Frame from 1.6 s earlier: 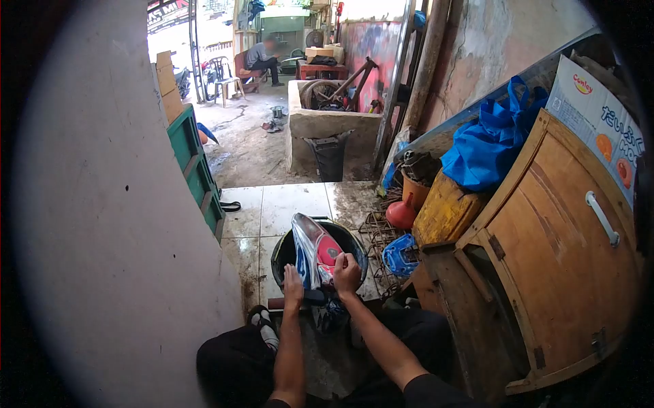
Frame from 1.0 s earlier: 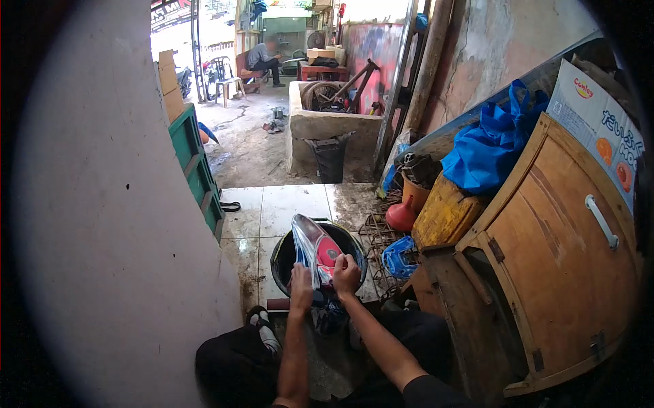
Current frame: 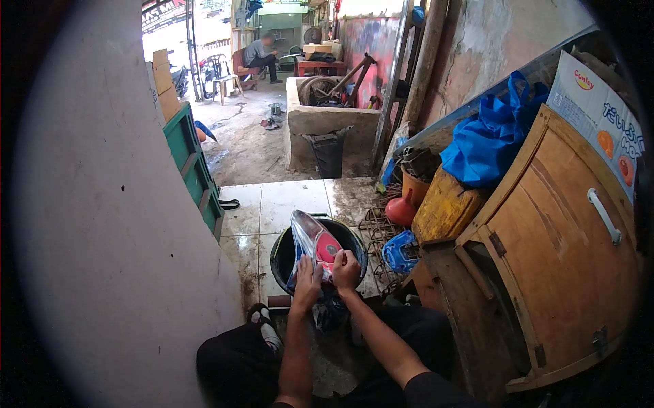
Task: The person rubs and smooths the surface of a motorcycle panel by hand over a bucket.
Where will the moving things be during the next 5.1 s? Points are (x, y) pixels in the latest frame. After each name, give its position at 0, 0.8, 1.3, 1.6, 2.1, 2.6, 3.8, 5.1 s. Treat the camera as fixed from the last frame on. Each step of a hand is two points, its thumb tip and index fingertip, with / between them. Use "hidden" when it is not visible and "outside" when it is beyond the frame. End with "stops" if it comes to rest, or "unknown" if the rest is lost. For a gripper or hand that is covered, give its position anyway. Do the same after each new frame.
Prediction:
left hand: (318, 266)/(306, 257) (316, 270)/(305, 265) (319, 267)/(304, 257) (312, 265)/(296, 264) (316, 270)/(305, 263) (313, 267)/(301, 261) (313, 242)/(298, 233) (323, 257)/(302, 248)

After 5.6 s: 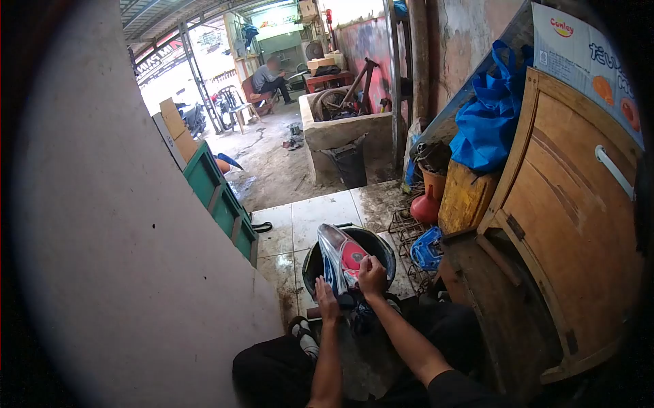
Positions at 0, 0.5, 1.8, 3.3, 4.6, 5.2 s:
left hand: (326, 283)/(320, 277) (327, 281)/(323, 275) (328, 279)/(323, 273) (337, 274)/(327, 265) (336, 281)/(328, 274) (336, 278)/(326, 271)

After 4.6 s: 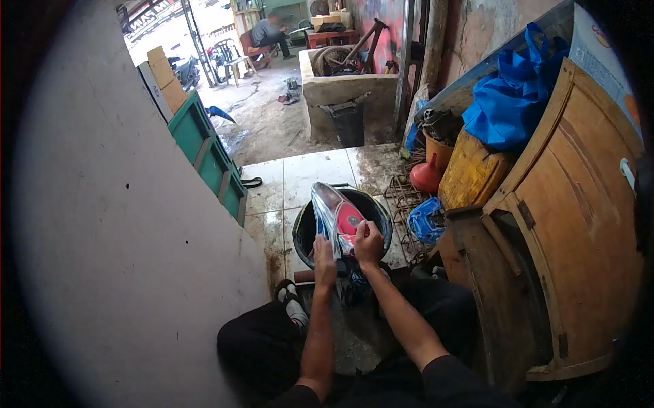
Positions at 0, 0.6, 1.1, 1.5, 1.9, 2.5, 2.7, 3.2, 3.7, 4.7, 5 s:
left hand: (329, 246)/(321, 237) (330, 243)/(319, 235) (330, 243)/(324, 233) (344, 243)/(338, 233) (319, 248)/(313, 241) (327, 256)/(319, 243) (316, 253)/(313, 243) (324, 252)/(320, 238) (336, 238)/(325, 228) (324, 235)/(316, 231) (325, 237)/(316, 232)

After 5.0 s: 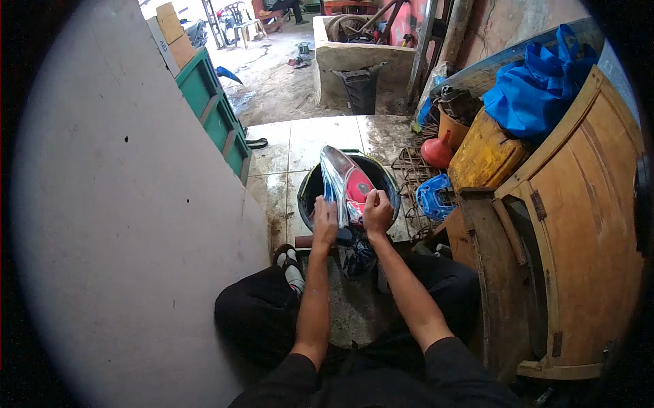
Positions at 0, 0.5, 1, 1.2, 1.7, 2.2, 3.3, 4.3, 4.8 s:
left hand: (333, 203)/(323, 196) (327, 207)/(318, 199) (325, 212)/(316, 206) (347, 209)/(333, 200) (355, 211)/(334, 200) (358, 212)/(332, 200) (333, 183)/(323, 179) (325, 179)/(332, 180) (340, 186)/(327, 176)

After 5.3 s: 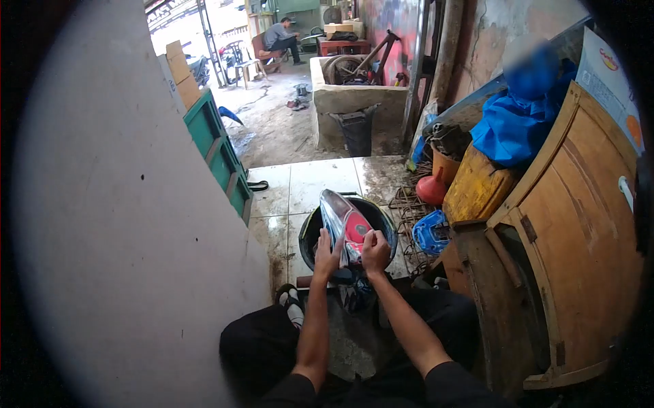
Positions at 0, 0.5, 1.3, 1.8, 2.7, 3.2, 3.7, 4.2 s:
left hand: (341, 238)/(324, 229) (337, 249)/(328, 239) (327, 254)/(321, 244) (334, 249)/(319, 244) (340, 251)/(323, 242) (348, 252)/(328, 246) unknown

